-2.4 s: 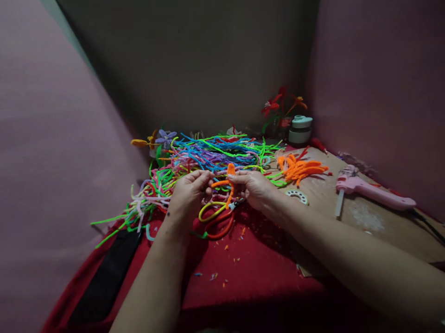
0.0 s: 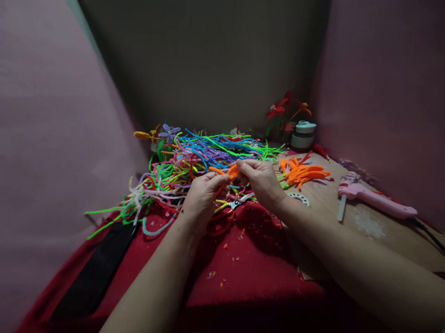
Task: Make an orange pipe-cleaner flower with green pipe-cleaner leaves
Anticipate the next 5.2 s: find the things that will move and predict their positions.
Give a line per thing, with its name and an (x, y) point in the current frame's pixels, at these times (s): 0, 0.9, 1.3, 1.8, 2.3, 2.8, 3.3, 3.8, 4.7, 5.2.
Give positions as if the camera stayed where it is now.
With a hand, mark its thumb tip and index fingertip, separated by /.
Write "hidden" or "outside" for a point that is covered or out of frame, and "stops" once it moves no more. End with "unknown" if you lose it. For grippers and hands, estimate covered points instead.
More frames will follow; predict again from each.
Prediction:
orange pipe-cleaner petal: (229, 174) (231, 175) (228, 172) (229, 171) (230, 172) (228, 171) (225, 181) (226, 180) (228, 181) (225, 184)
left hand: (231, 177)/(227, 181) (232, 178)/(231, 184) (235, 175)/(233, 182) (231, 178)/(232, 186) (232, 177)/(232, 183) (231, 174)/(228, 175) (229, 175)/(226, 175) (225, 180)/(229, 178) (221, 180)/(226, 179) (225, 175)/(226, 179)
right hand: (236, 161)/(233, 174) (239, 160)/(242, 166) (231, 169)/(231, 174) (232, 165)/(229, 172) (236, 162)/(232, 171) (229, 173)/(229, 177) (220, 184)/(222, 190) (221, 184)/(225, 192) (224, 186)/(229, 194) (222, 190)/(227, 196)

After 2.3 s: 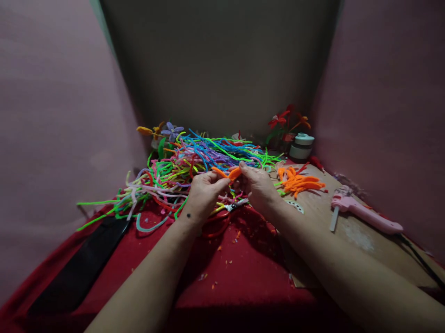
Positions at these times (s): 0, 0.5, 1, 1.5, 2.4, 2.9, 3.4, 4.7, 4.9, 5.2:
orange pipe-cleaner petal: (231, 175) (229, 174) (226, 183) (226, 182) (228, 184) (225, 186) (222, 184) stops
left hand: (232, 180)/(232, 186) (232, 177)/(229, 177) (230, 177)/(227, 178) (225, 183)/(229, 181) (222, 182)/(226, 182) (227, 178)/(226, 181) (221, 173)/(221, 179) (227, 185)/(226, 186) (224, 187)/(225, 188) (224, 189)/(225, 186)
right hand: (238, 166)/(233, 174) (231, 176)/(230, 180) (221, 186)/(222, 192) (222, 186)/(225, 195) (224, 188)/(229, 196) (222, 192)/(227, 198) (220, 188)/(223, 196) (221, 186)/(227, 188) (221, 188)/(226, 189) (221, 189)/(223, 190)

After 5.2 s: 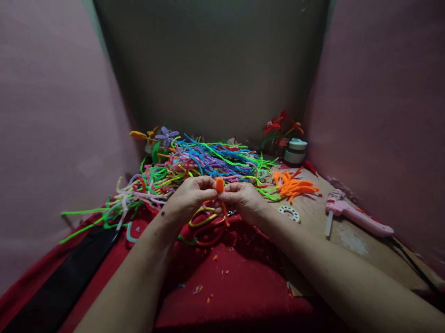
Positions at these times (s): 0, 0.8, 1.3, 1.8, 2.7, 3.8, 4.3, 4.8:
orange pipe-cleaner petal: (220, 188) (219, 192) (216, 200) (219, 194) (228, 182) (237, 172) (247, 173) (242, 179)
left hand: (221, 196)/(221, 193) (221, 183)/(220, 183) (220, 187)/(216, 192) (222, 186)/(220, 190) (222, 182)/(218, 186) (231, 179)/(233, 176) (236, 183)/(243, 181) (239, 182)/(238, 187)
right hand: (218, 196)/(220, 197) (217, 199)/(215, 203) (213, 205)/(216, 208) (216, 202)/(221, 204) (226, 188)/(227, 187) (235, 177)/(235, 181) (241, 176)/(244, 180) (239, 181)/(237, 182)

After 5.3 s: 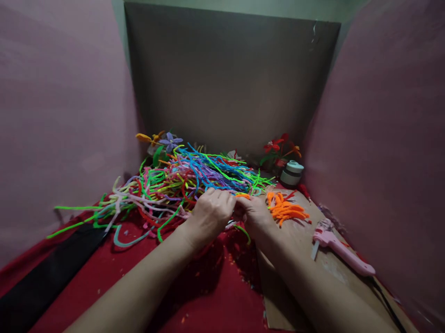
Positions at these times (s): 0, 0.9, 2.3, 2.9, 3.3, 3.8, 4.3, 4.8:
orange pipe-cleaner petal: (242, 196) (236, 202) (227, 195) (224, 197) (224, 199) (232, 193) (238, 189) (244, 190)
left hand: (230, 205)/(229, 209) (229, 209)/(233, 222) (233, 198)/(231, 199) (227, 198)/(228, 200) (224, 197)/(229, 201) (223, 187)/(221, 191) (234, 204)/(229, 213) (228, 209)/(227, 212)
right hand: (232, 199)/(237, 207) (229, 207)/(230, 211) (223, 206)/(226, 214) (225, 214)/(230, 219) (224, 215)/(229, 220) (228, 203)/(229, 207) (233, 196)/(233, 198) (235, 196)/(240, 200)

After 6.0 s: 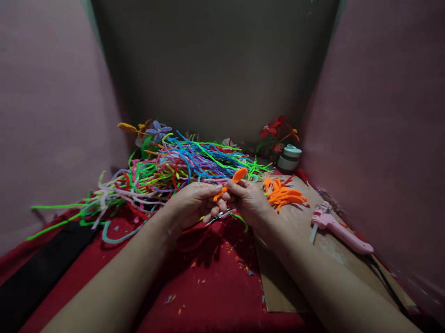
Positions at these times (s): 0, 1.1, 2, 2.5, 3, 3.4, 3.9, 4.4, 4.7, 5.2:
orange pipe-cleaner petal: (236, 178) (245, 181) (257, 167) (282, 182) (280, 189) stops
left hand: (223, 189)/(229, 198) (224, 197)/(222, 201) (248, 178)/(243, 185) (277, 189)/(273, 194) (274, 182)/(267, 189) (227, 209)/(221, 213) (217, 209)/(215, 215) (199, 193)/(201, 193) (194, 195)/(197, 196) (209, 216)/(207, 219)
right hand: (227, 181)/(230, 190) (235, 178)/(239, 185) (183, 263)/(213, 266) unknown

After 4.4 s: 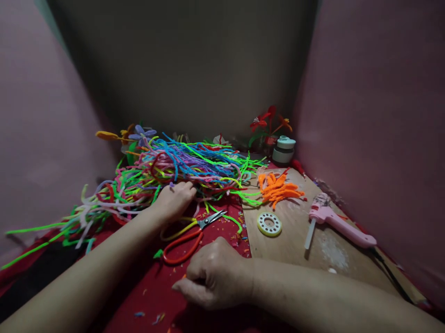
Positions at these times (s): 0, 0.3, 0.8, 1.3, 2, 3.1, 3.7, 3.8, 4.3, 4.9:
scissors with red and yellow handles: (193, 230) (193, 230) (193, 230) (193, 230) (193, 230) (196, 229) (199, 216) (195, 214) (195, 201) (191, 206)
left hand: (189, 198)/(192, 198) (184, 200)/(188, 201) (197, 223)/(196, 226) (170, 217)/(175, 205) (163, 202)/(165, 205) (187, 236)/(190, 232) (197, 220)/(201, 211) (194, 215)/(197, 210) (195, 204)/(201, 196) (183, 211)/(190, 203)

